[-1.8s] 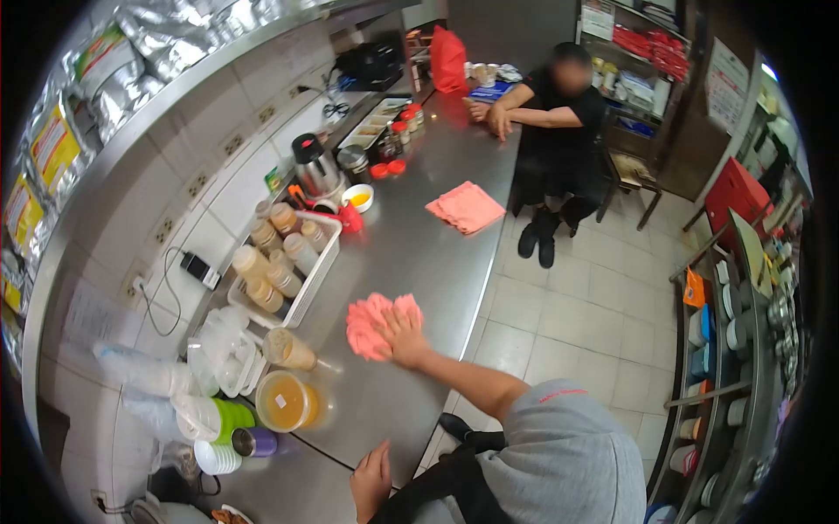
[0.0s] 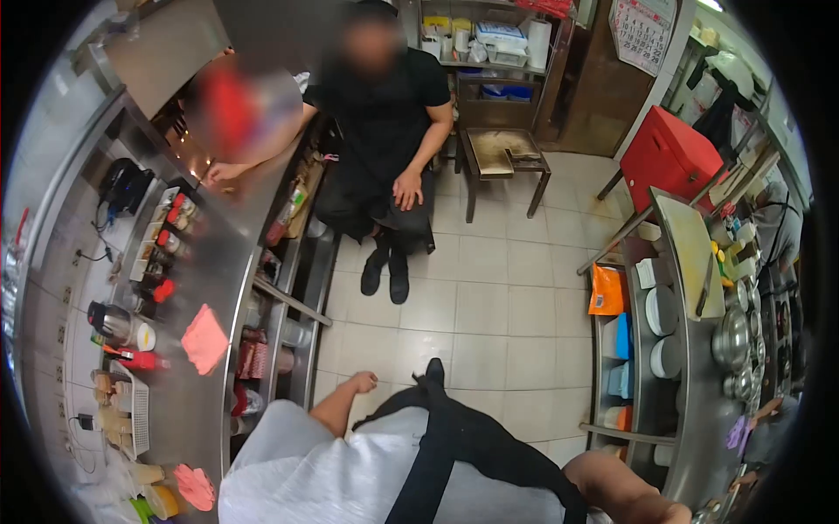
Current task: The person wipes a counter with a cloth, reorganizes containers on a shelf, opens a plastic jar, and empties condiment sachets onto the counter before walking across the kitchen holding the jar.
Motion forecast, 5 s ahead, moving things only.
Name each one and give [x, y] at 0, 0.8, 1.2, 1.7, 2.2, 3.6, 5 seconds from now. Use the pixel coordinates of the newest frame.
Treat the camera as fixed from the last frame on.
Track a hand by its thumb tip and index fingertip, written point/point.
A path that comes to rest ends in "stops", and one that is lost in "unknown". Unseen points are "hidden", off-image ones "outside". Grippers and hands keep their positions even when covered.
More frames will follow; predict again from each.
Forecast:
brown wooden chair: [503, 147] [503, 147] [503, 147] [499, 138] [498, 138] [484, 136] [484, 136]

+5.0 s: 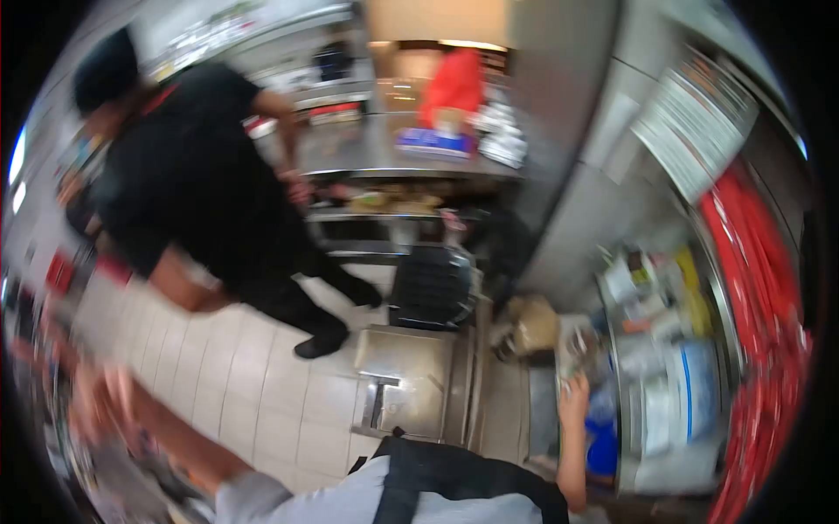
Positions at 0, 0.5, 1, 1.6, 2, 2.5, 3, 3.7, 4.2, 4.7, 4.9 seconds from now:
black spiral notebook: hidden hidden hidden hidden hidden hidden hidden hidden [626, 384] [534, 393] [617, 412]
left hand: [84, 380]/[79, 318] [443, 397]/[470, 366] [501, 418]/[520, 396] [486, 410]/[507, 389] [451, 402]/[472, 381] [427, 408]/[438, 379] [439, 402]/[451, 373] [445, 423]/[447, 389] [523, 382]/[533, 359] [514, 382]/[532, 365] [495, 411]/[528, 424]
right hand: [562, 389]/[562, 379] [636, 433]/[647, 423] [719, 404]/[728, 391] unknown

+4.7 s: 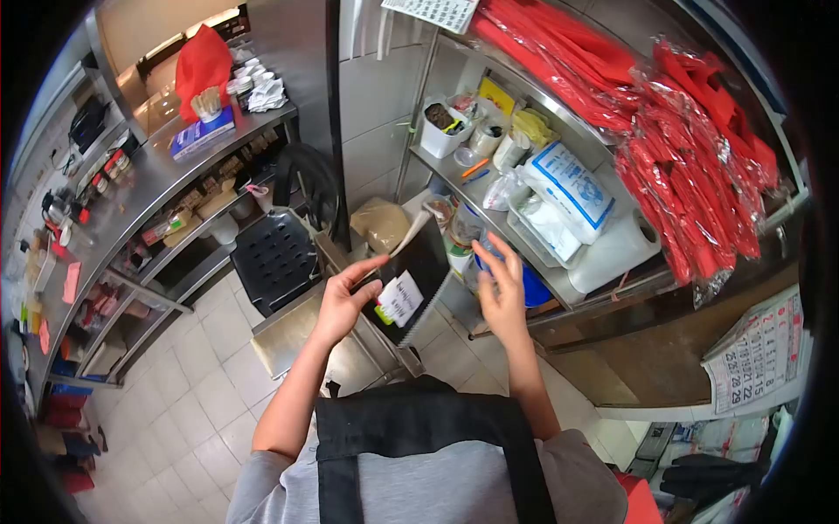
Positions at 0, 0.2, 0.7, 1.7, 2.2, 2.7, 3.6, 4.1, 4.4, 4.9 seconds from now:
black spiral notebook: [406, 282] [492, 244] hidden hidden hidden hidden hidden hidden hidden hidden
white roll: [612, 253] [612, 253] [612, 253] [612, 253] [608, 253] [611, 265] [616, 235] [623, 222] stops
white and blue plastic pack: [570, 185] [570, 185] [570, 185] [570, 185] [570, 185] [570, 185] [570, 185] [568, 179] [567, 193] [576, 208]
left hand: [380, 285]/[386, 259] [385, 323]/[423, 311] [316, 299]/[268, 256] [311, 325]/[281, 287] [338, 323]/[325, 281] [315, 341]/[303, 303] [370, 319]/[368, 283] [379, 329]/[381, 295] [408, 326]/[413, 292] [522, 249]/[532, 223]
right hand: [480, 283]/[473, 249] [457, 328]/[443, 287] unknown

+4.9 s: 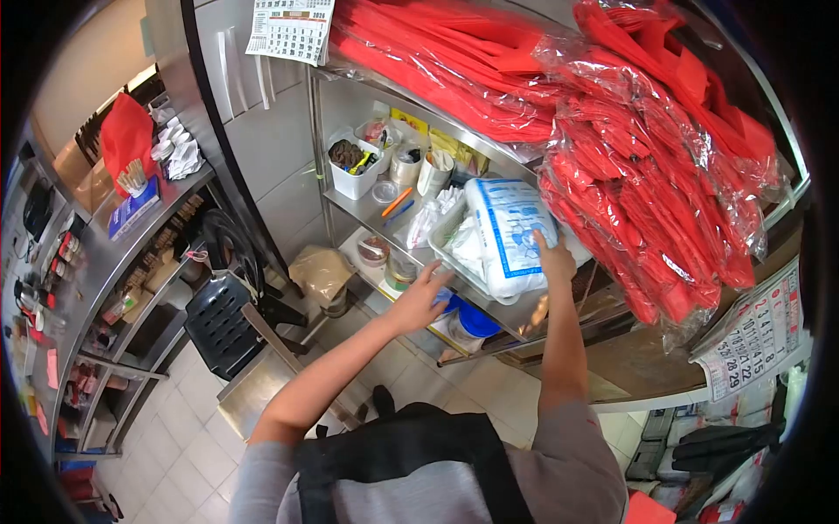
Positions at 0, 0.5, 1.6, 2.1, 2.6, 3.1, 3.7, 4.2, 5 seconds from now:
clear tray of white bags: [465, 249] [462, 227] [458, 236] stops
white paper cup: [434, 174] [434, 174] [434, 174] [426, 178] [430, 180] [416, 179] [416, 179] [395, 198] [405, 186]
translucent blue ruler: hidden hidden hidden hidden [410, 157] [386, 165] [386, 165] [323, 245] [325, 361]
small crumpled plastic bag: [426, 223] [426, 223] [426, 223] [426, 223] [426, 223] [426, 223] [427, 204] [421, 219] [405, 217]
left hand: [441, 304]/[449, 271] [446, 277]/[452, 258] [305, 397]/[306, 388] [329, 407]/[306, 383] [333, 411]/[311, 383] stops
right hand: [535, 233]/[562, 233] [530, 243]/[557, 257] [460, 199]/[454, 189] [433, 177]/[425, 166] [453, 146]/[469, 147] [439, 174]/[453, 178] [434, 192]/[431, 181] [426, 198]/[418, 186] [398, 197]/[396, 192]

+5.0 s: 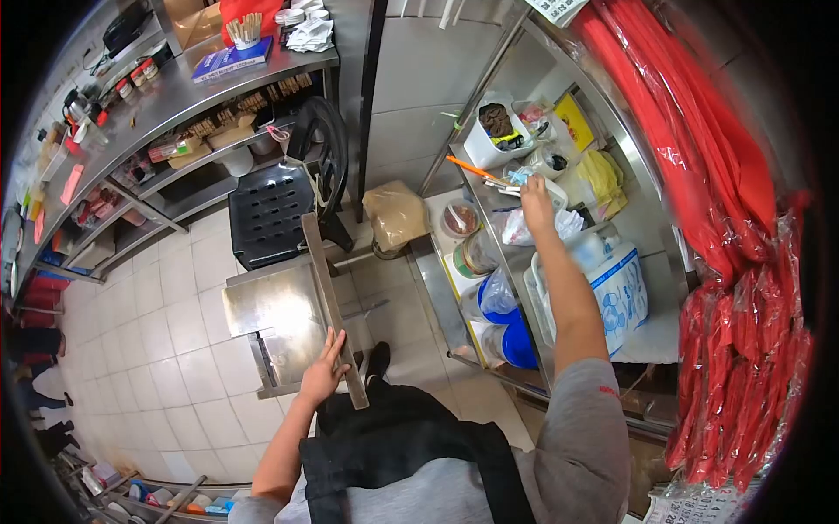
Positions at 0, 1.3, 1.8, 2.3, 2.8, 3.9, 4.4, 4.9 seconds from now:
brown wooden chair: [288, 314] [287, 303] [286, 301] [285, 307] [241, 319] [244, 309] [254, 302] [250, 300]
white paper cup: [540, 190] [560, 187] stops
translucent blue ruler: [366, 310] [366, 310] [366, 310] [366, 310] [366, 310] [360, 306] [363, 305] [424, 313]
orange utility knife: [469, 168] [464, 166] [550, 172] [583, 165] [570, 179] stops
left hand: [348, 369]/[342, 332] [333, 280]/[311, 266] [334, 279]/[312, 266] [332, 287]/[306, 266] [263, 302]/[240, 286] [222, 314]/[206, 305] [236, 307]/[225, 302] [239, 305]/[223, 297]
right hand: [526, 195]/[526, 189] [465, 189]/[480, 168] [543, 167]/[548, 166] [575, 165]/[581, 170] [510, 178]/[509, 170] [357, 312]/[371, 309] [365, 309]/[366, 308] [424, 315]/[426, 317]

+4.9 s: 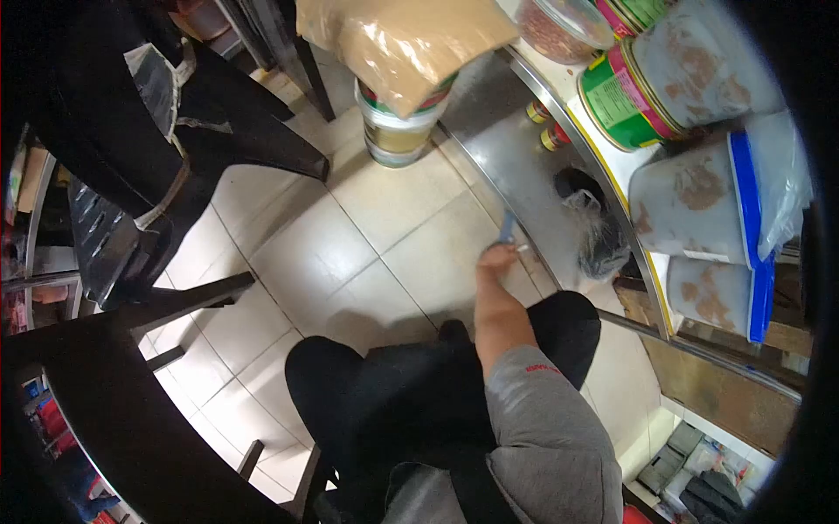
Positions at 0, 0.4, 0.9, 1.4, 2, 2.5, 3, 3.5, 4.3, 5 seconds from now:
brown wooden chair: [131, 406] [126, 427] hidden hidden hidden hidden hidden hidden hidden hidden
translucent blue ruler: [503, 242] [475, 275] [334, 335] hidden hidden hidden hidden hidden hidden hidden
right hand: [503, 245]/[507, 248] [476, 255]/[484, 253] [372, 370]/[394, 353] unknown

